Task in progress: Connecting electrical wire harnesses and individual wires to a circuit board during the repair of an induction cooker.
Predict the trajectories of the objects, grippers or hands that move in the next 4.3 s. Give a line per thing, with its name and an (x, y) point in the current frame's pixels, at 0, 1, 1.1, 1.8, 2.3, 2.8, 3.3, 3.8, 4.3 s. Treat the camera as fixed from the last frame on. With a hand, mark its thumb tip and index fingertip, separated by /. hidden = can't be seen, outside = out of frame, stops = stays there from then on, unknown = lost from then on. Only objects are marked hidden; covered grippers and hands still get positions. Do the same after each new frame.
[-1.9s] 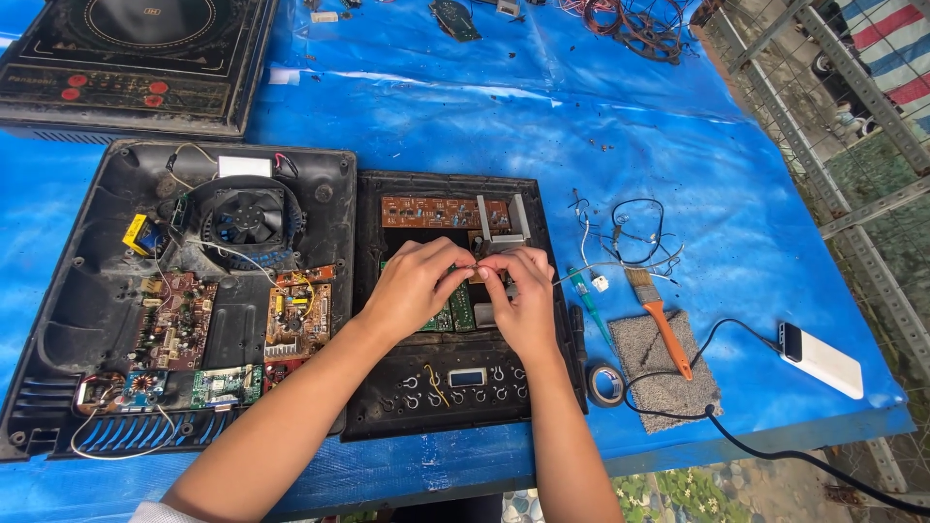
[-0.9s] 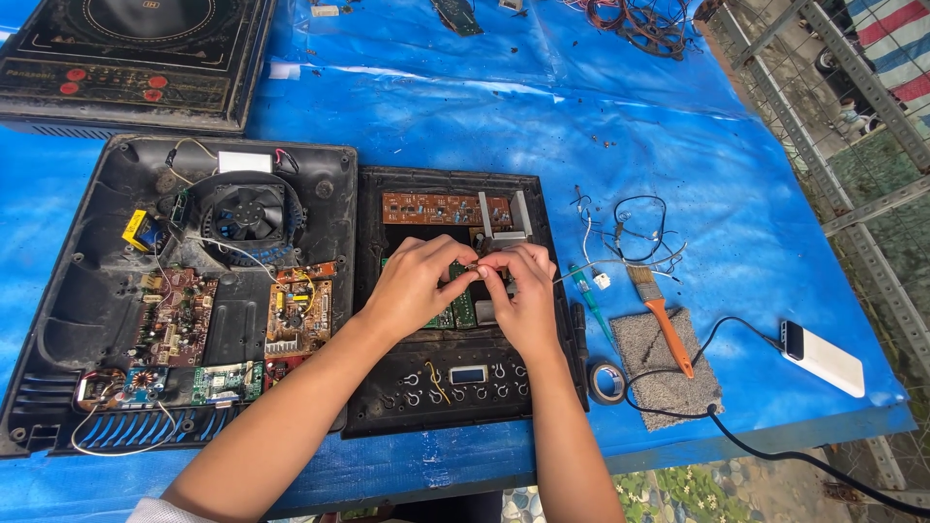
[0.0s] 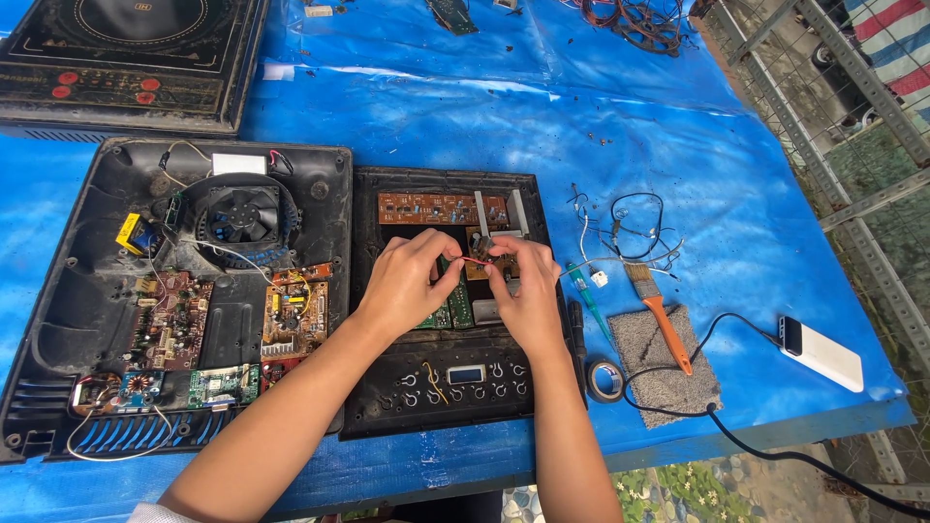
left hand: (456, 264)/(457, 259) (458, 263)/(461, 271) (458, 265)/(459, 274) stops
right hand: (493, 268)/(493, 243) (476, 269)/(475, 265) stops

